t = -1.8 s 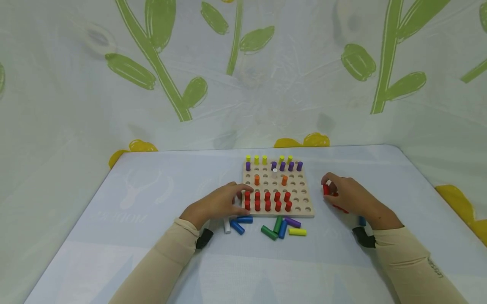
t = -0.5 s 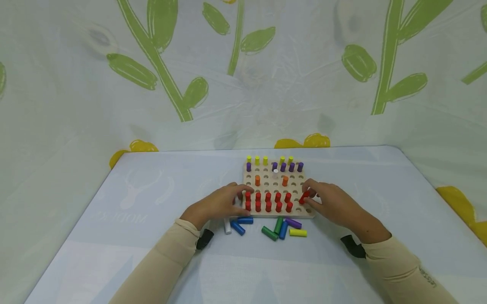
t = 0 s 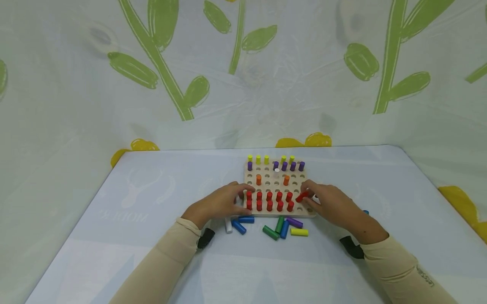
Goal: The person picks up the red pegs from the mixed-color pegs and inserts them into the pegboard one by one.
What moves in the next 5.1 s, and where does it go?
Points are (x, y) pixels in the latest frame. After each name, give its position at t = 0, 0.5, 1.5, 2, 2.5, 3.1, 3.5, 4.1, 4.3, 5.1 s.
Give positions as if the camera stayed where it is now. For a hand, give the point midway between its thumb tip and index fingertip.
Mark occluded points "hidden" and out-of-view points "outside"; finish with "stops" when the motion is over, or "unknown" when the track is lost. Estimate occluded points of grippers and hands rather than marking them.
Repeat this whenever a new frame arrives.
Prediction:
red peg: (315, 196) (315, 196) (315, 196) (315, 196) (339, 201) (337, 200) (333, 198) (330, 197) (328, 196) (314, 200)
right hand: (301, 200) (300, 200) (322, 189) (331, 192) (334, 200) (332, 202) (328, 203) (326, 201) (322, 199) (309, 205)

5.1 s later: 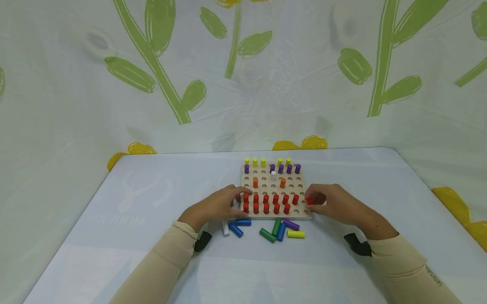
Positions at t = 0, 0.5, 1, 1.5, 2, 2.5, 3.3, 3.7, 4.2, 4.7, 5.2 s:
red peg: (310, 201) (304, 205) (298, 207) stops
right hand: (305, 206) (299, 211) (294, 213) (294, 212) (295, 212) (298, 208) (326, 197) (331, 197) (338, 205) stops

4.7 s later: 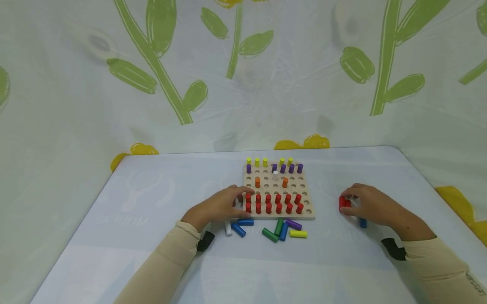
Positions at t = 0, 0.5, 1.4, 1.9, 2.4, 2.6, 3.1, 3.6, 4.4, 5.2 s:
red peg: (342, 203) (340, 202) (336, 200) (334, 200) (329, 198) (325, 197) (319, 195) (312, 196) stops
right hand: (340, 207) (337, 207) (333, 205) (331, 203) (325, 202) (323, 201) (315, 198) (310, 198) stops

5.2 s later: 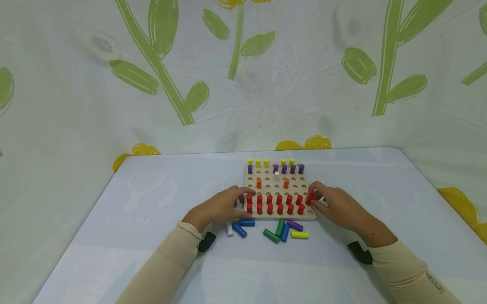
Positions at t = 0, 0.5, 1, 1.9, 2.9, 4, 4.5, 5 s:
red peg: (349, 208) (349, 208) (349, 208) (349, 208) (349, 208) (344, 206) (341, 206) (335, 204)
right hand: (308, 201) (308, 202) (310, 201) (335, 197) (345, 209) (339, 210) (336, 210) (330, 208)

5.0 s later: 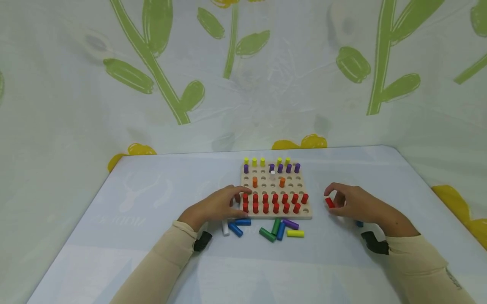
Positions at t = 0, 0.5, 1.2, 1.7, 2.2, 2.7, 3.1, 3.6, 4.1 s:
red peg: (330, 203) (325, 201) (323, 196) (317, 199) (312, 202) (309, 204) stops
right hand: (326, 207) (320, 206) (318, 200) (314, 202) (309, 205) (306, 207) stops

